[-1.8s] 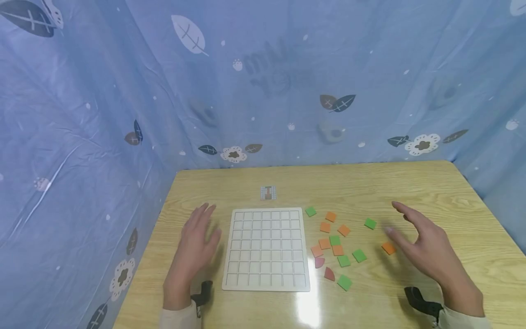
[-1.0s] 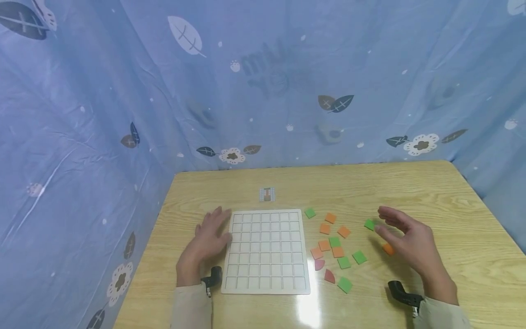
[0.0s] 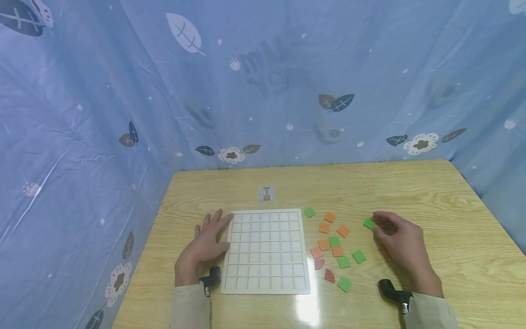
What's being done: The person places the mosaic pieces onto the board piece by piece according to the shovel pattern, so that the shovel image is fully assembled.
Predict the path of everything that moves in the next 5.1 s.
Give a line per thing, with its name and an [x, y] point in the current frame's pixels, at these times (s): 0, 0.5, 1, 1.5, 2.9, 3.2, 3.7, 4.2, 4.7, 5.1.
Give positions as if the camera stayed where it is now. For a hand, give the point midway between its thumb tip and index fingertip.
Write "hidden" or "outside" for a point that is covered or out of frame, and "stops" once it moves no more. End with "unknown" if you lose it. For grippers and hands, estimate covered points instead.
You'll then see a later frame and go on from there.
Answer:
green square tile: [370, 223] [369, 223] [365, 222] [334, 205] [256, 212] [255, 215] stops
right hand: [378, 223] [376, 222] [371, 221] [339, 206] [259, 211] [257, 213] stops

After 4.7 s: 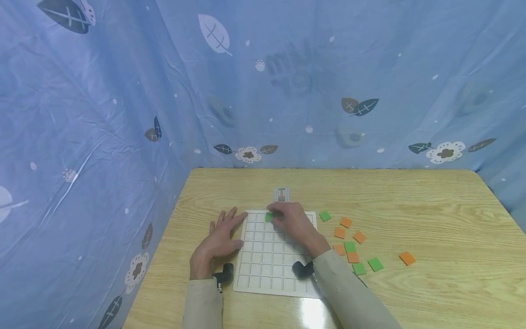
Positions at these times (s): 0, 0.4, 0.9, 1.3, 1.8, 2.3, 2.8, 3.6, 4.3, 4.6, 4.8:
right hand: [270, 216] [274, 215] [291, 219] [328, 225] [372, 242] [381, 257] [381, 262] stops

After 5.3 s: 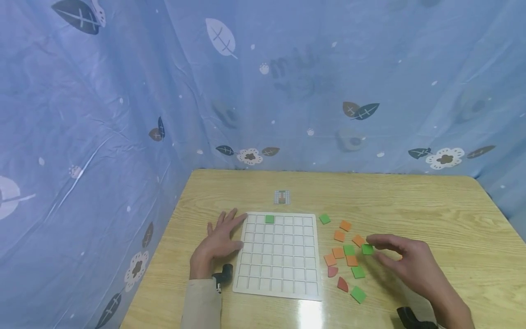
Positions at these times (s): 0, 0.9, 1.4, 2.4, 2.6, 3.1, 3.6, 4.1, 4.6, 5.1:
green square tile: [368, 249] [330, 211] [310, 202] [282, 212] [280, 214] [279, 219] stops
right hand: [373, 250] [335, 212] [313, 202] [284, 211] [283, 214] [280, 217] [281, 218] [285, 218] [320, 233] [355, 252]

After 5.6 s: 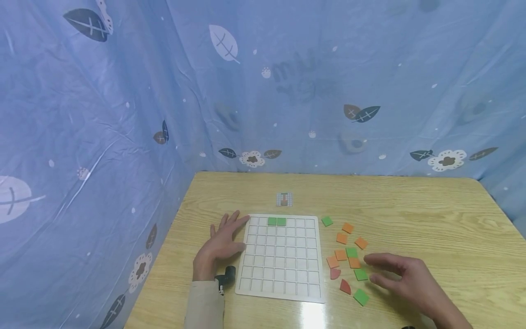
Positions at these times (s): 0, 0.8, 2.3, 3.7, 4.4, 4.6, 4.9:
green square tile: [361, 274] [361, 274] [371, 266] [345, 225] [318, 216] [311, 217] [303, 217]
right hand: [369, 271] [364, 275] [377, 268] [351, 227] [323, 217] [316, 218] [307, 218]

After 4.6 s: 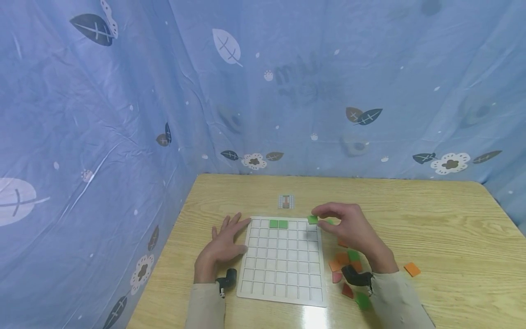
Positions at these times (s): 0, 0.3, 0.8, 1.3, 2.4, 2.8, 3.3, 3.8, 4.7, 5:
green square tile: [313, 219] [304, 220] [299, 220] [295, 223] stops
right hand: [317, 221] [309, 221] [303, 220] [298, 223] [296, 224] [306, 231] [335, 247] [365, 265] [418, 275] [424, 271]

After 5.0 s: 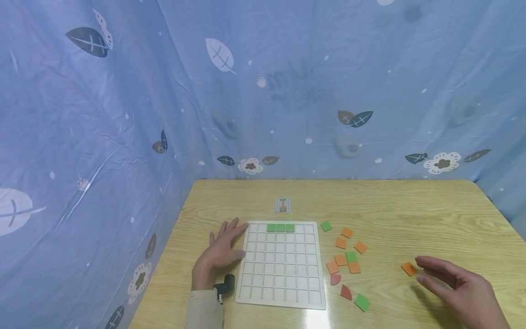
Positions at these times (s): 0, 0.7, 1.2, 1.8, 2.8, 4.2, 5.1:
orange square tile: [408, 269] [406, 269] [406, 270] [407, 261] [393, 242] [328, 210] [293, 215]
right hand: [420, 269] [410, 270] [411, 272] [413, 263] [400, 243] [335, 211] [297, 215]

